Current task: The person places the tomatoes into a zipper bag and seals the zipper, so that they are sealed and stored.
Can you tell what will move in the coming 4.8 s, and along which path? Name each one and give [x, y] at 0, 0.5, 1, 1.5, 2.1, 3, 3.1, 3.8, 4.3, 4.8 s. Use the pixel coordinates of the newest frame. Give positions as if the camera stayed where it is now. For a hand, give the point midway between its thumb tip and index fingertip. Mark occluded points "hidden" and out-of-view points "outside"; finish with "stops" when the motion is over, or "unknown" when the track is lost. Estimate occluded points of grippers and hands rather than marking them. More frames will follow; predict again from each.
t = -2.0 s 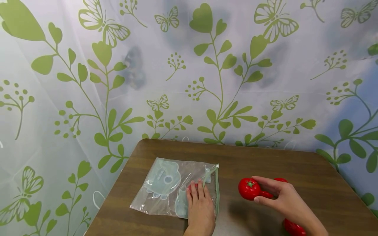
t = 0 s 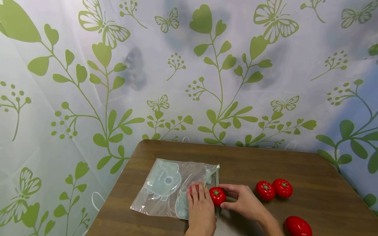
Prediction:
red tomato with green stem: [217, 196] [214, 198] [213, 198] [213, 199] [211, 198] [188, 201] stops
left hand: [214, 202] [214, 202] [214, 204] [214, 203] [212, 200] [209, 195] [209, 196] [210, 200] [211, 203] [210, 204]
right hand: [222, 195] [218, 198] [216, 199] [217, 200] [213, 198] [204, 198] [204, 198] [214, 201] [233, 200] [254, 200]

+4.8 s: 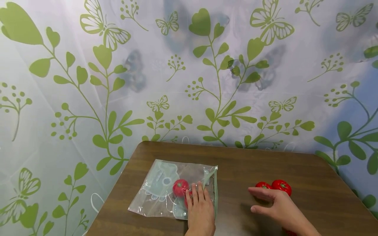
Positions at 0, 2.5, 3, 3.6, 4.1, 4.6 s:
oval red tomato: [289, 232] hidden [286, 219] [254, 197] [233, 189] [219, 192]

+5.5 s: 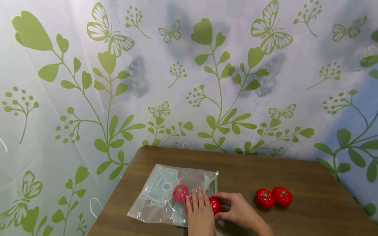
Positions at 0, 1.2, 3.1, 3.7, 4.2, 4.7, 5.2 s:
oval red tomato: [214, 206] [212, 206] [187, 208] stops
right hand: [216, 207] [215, 206] [203, 207] [222, 202] [248, 195] [272, 191] [292, 190]

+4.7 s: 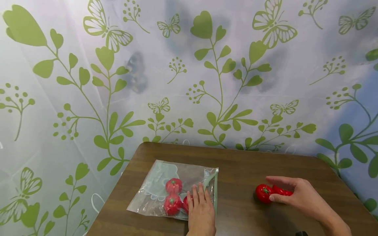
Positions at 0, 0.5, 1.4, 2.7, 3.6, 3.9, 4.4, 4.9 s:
right hand: [271, 188] [293, 188] [298, 192] [291, 192] [291, 192] [290, 191] [289, 190] [295, 193]

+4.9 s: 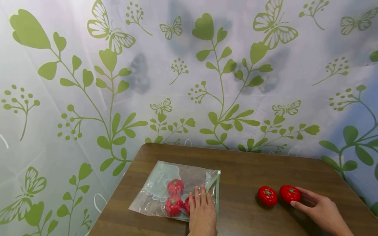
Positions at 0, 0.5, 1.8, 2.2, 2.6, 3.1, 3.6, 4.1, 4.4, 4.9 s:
red tomato with green stem: [290, 194] [296, 197] [269, 198] [253, 196] [241, 195] [230, 195] [225, 195] [222, 196] [219, 196] [216, 198]
right hand: [297, 195] [304, 199] [274, 199] [258, 198] [246, 196] [235, 196] [229, 196] [226, 197] [223, 198] [220, 199]

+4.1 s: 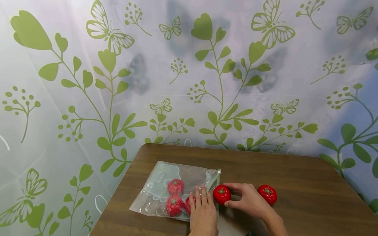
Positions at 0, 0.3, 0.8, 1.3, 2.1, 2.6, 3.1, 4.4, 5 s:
red tomato with green stem: [222, 195] [219, 195] [217, 197] [213, 198] [210, 196] [209, 196] hidden hidden hidden
right hand: [226, 195] [223, 196] [220, 198] [215, 199] [210, 198] [209, 197] [207, 196] [255, 190] [279, 192]

